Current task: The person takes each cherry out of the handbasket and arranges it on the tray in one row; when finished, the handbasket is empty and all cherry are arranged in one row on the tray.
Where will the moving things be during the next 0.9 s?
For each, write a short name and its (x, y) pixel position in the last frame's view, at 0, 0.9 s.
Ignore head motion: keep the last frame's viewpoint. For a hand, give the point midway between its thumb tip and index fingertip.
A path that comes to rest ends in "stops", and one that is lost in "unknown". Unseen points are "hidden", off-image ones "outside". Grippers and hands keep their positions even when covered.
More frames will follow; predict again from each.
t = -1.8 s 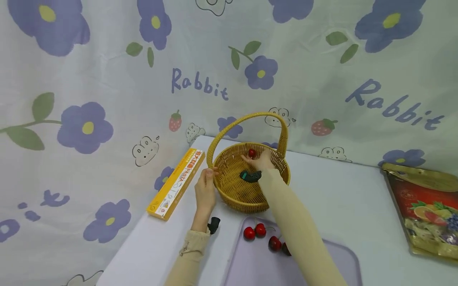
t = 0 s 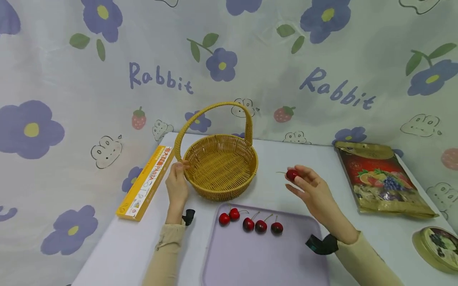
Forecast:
red cherry: (291, 175) (291, 228)
right hand: (290, 173) (283, 227)

